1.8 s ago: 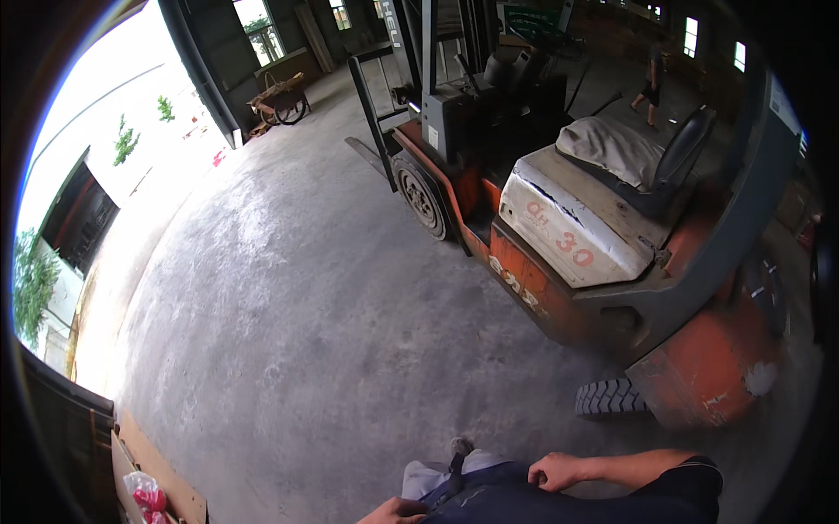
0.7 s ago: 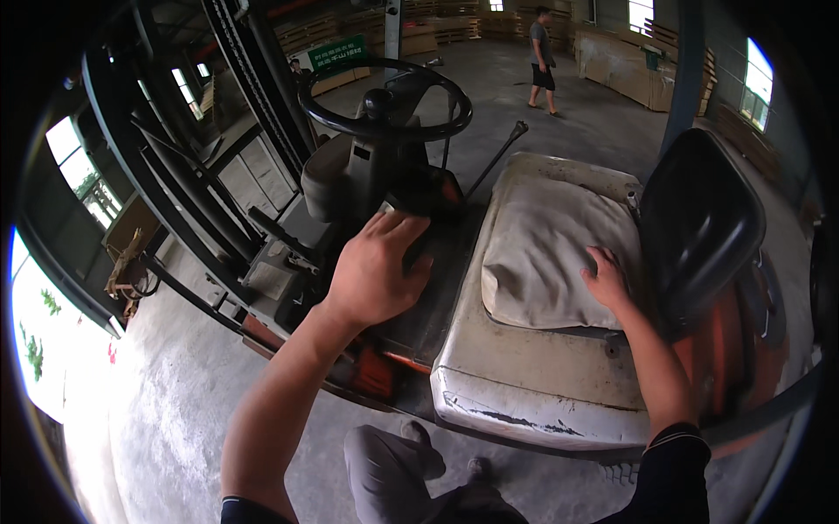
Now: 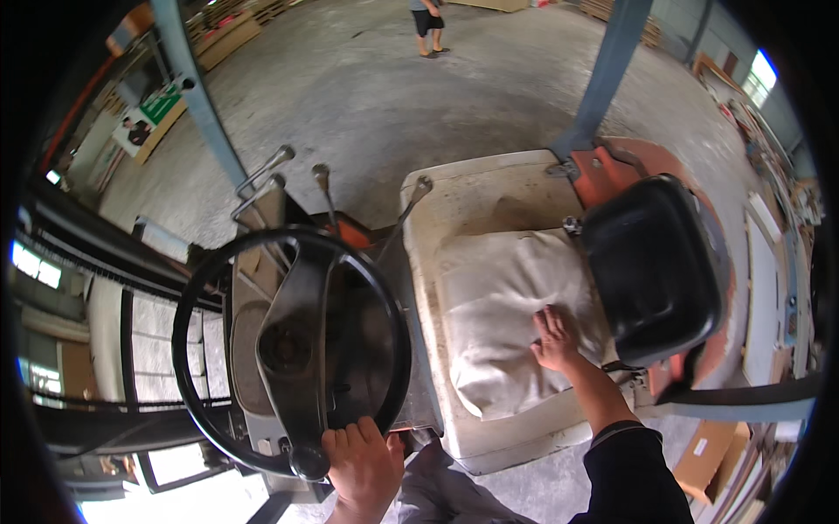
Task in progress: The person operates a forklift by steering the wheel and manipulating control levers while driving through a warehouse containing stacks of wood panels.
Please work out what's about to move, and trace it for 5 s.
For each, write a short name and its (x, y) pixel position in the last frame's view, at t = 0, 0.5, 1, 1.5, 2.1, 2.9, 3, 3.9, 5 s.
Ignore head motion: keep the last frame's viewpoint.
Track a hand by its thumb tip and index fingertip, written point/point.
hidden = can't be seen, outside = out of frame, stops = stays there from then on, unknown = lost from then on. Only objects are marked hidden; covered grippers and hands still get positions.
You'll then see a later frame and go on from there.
black steering wheel: (290, 348) (289, 349) (313, 371) (279, 355) (284, 346) (281, 340) (280, 342) (267, 338) (279, 334)
left hand: (389, 441)/(367, 438) (408, 433)/(378, 406) (449, 399)/(424, 395) (400, 365)/(392, 376) (409, 352)/(382, 358) (379, 408)/(351, 411) (388, 398)/(370, 399) (434, 363)/(422, 360) (398, 382)/(393, 389)
right hand: (536, 348)/(540, 314) (542, 344)/(538, 328) (512, 261)/(515, 264) (469, 231)/(465, 239) (540, 237)/(532, 240) (353, 271)/(350, 273) (334, 291)/(330, 291) (325, 332)/(321, 330) (310, 272)/(304, 269)

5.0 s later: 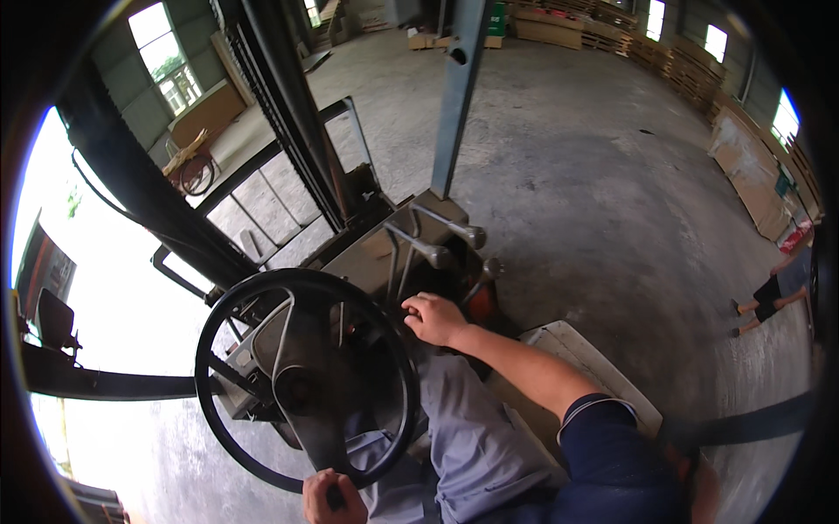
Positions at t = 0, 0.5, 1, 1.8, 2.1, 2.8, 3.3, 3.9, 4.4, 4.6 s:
black steering wheel: (307, 380) (299, 373) (308, 375) (304, 380) (306, 383) (317, 364) (299, 367) (320, 353) (328, 353) (313, 365)
orange forklift: (393, 367) (393, 367) (393, 367) (393, 367) (393, 367) (438, 367) (431, 370) (382, 371) (399, 387) (390, 397)
metal hydraulic control lever: (426, 249) (426, 249) (426, 249) (436, 267) (432, 261) (437, 246) (426, 244) (432, 240) (447, 246) (440, 250)
metal hydraulic control lever: (461, 231) (461, 231) (449, 218) (453, 232) stops
long gear lever with knob: hidden (517, 350) (546, 371) hidden hidden hidden hidden hidden hidden hidden
left hand: (339, 476)/(331, 474) (318, 451)/(307, 445) (326, 455)/(317, 451) (333, 454)/(326, 452) (361, 448)/(356, 444) (243, 406)/(237, 390) (236, 273)/(227, 260) (434, 332)/(430, 314) (265, 264)/(264, 262) (229, 296)/(230, 295)
right hand: (406, 319)/(407, 310) (498, 347)/(500, 341) (446, 245)/(439, 233) (443, 275)/(440, 254) (436, 277)/(435, 257) (442, 264)/(439, 253) (437, 265)/(427, 251) (440, 251)/(431, 233) (455, 246)/(445, 230) (448, 251)/(439, 234)

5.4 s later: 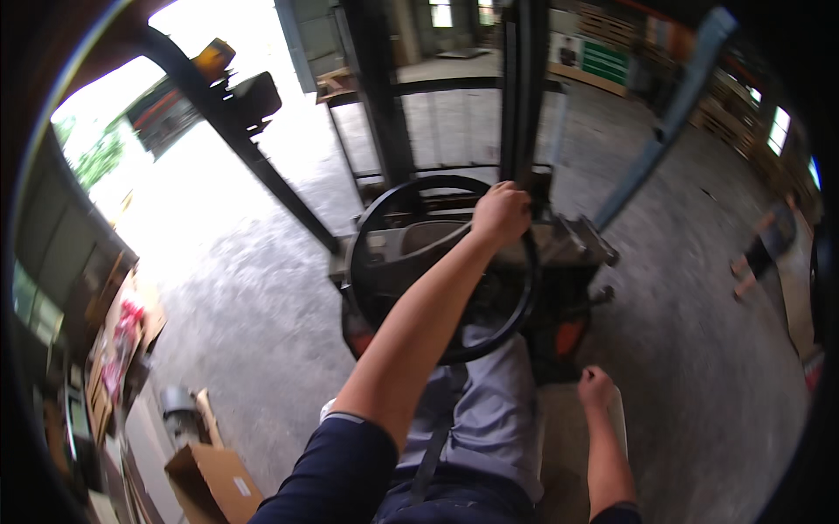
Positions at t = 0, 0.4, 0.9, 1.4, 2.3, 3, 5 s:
black steering wheel: (443, 269) (469, 290) (471, 292) (459, 295) (444, 256) (442, 198) (489, 125)
orange forklift: (465, 321) (500, 336) (507, 342) (502, 343) (445, 303) (424, 241) (474, 150)
metal hydraulic control lever: (578, 244) (578, 244) (578, 244) (578, 244) (562, 252) hidden hidden
long gear lever with knob: (590, 381) (592, 330) (591, 334) hidden hidden hidden hidden
left hand: (531, 220)/(534, 215) (437, 356)/(445, 356) (535, 324)/(549, 316) (454, 211)/(456, 192) (406, 288)/(412, 282) (494, 222)/(500, 217) (499, 102)/(499, 101)
right hand: (589, 379)/(590, 377) (586, 320)/(584, 319) (581, 322)/(580, 321) (571, 303)/(591, 278) (565, 252)/(568, 245) (546, 224)/(551, 221) (555, 148)/(561, 147)

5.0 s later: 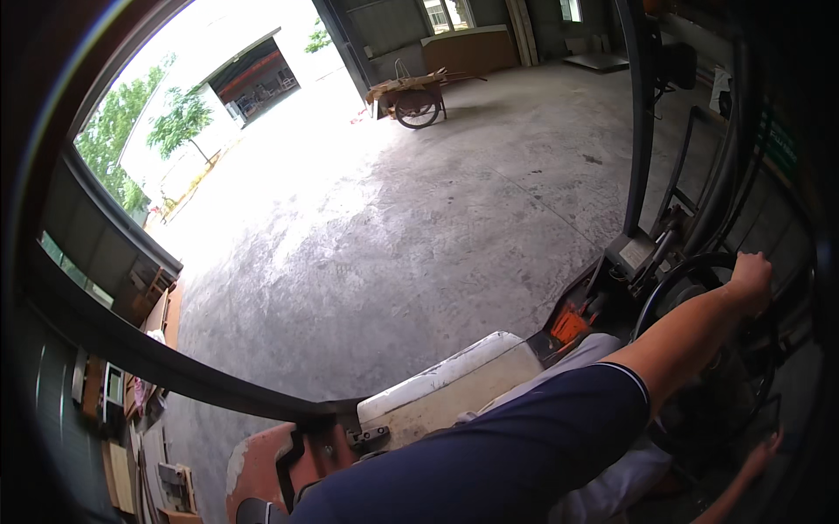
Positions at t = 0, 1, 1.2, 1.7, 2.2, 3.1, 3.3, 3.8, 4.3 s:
black steering wheel: (708, 351) (764, 140) (746, 129) (733, 133) (758, 133) (756, 155) (758, 157) (755, 151) (751, 158)
orange forklift: (642, 386) (773, 185) (767, 187) (773, 204) (765, 160) (743, 187) (740, 187) stops
metal hydraulic control lever: hidden (798, 180) (787, 156) (792, 154) (794, 158) hidden (807, 198) hidden hidden
left hand: (757, 279)/(754, 270) (782, 166)/(786, 167) (728, 128)/(733, 131) (718, 90)/(716, 86) (760, 163)/(765, 162) (792, 157)/(790, 154) (797, 195)/(799, 193) (788, 197)/(790, 196) (780, 140)/(778, 138)
right hand: (779, 415)/(785, 406) (797, 178)/(797, 174) (785, 154)/(784, 152) (790, 155)/(789, 152) (796, 160)/(794, 159) unknown

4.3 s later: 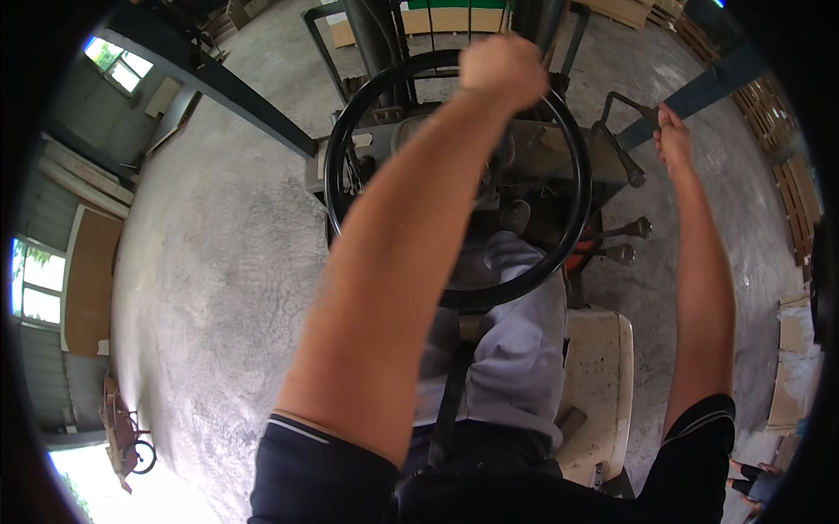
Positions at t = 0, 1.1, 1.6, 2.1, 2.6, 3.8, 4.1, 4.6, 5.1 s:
black steering wheel: (458, 178) (454, 172) (463, 171) (468, 178) (461, 166) (386, 113) (398, 101) (412, 66) (415, 60)
orange forklift: (465, 249) (468, 244) (466, 257) (476, 252) (475, 239) (400, 183) (409, 159) (421, 118) (426, 109)
metal hydraulic control lever: (650, 114) (655, 165) (625, 146) (632, 153) (622, 151) (557, 72) (543, 46) (543, 31) (550, 61)
metal hydraulic control lever: (627, 164) (627, 164) hidden hidden hidden hidden hidden hidden (560, 38)
left hand: (532, 74)/(522, 68) (584, 134)/(583, 121) (491, 299)/(507, 290) (482, 305)/(498, 294) (394, 241)/(402, 231) (431, 196)/(440, 189) (490, 68)/(495, 62) (378, 13)/(381, 10) (374, 13)/(375, 9)
right hand: (662, 109)/(659, 106) (662, 166)/(666, 145) (623, 152)/(626, 137) (627, 159)/(628, 146) (618, 157)/(620, 144) (564, 80)/(568, 80) (553, 53)/(559, 59) (549, 37)/(553, 40) (557, 44)/(567, 57)

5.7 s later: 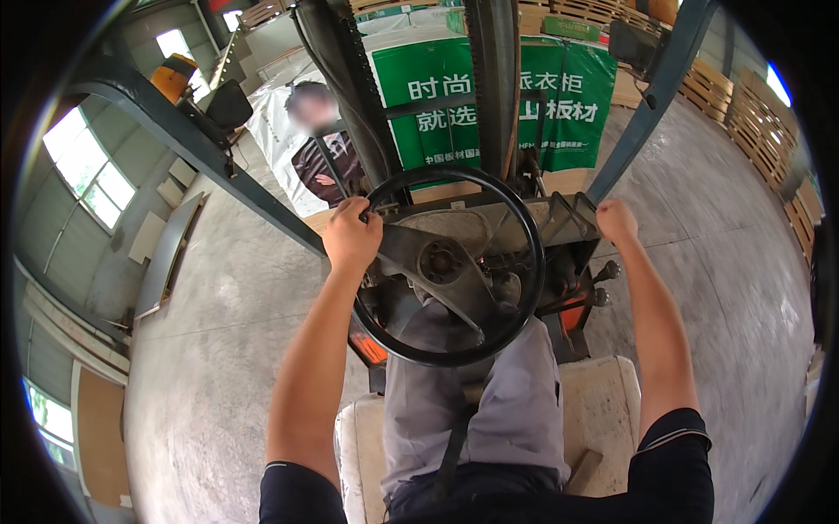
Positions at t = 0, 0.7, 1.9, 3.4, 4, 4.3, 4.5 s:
black steering wheel: (442, 263) (439, 249) (434, 223) stops
orange forklift: (465, 321) (459, 309) (456, 285) (511, 280) (495, 268) (472, 270) (468, 267)
metal hydraulic control lever: (577, 216) (577, 216) (554, 206) (573, 210) stops
metal hydraulic control lever: (599, 212) (588, 196) (585, 193) hidden hidden hidden hidden
left hand: (367, 213)/(365, 203) (371, 205)/(369, 196) (371, 188)/(368, 179) stops
right hand: (600, 212)/(599, 215) (589, 195)/(586, 191) (555, 214)/(562, 211) (571, 224)/(571, 234) (569, 220)/(571, 227) (573, 218)/(576, 226) (570, 212)/(572, 219)

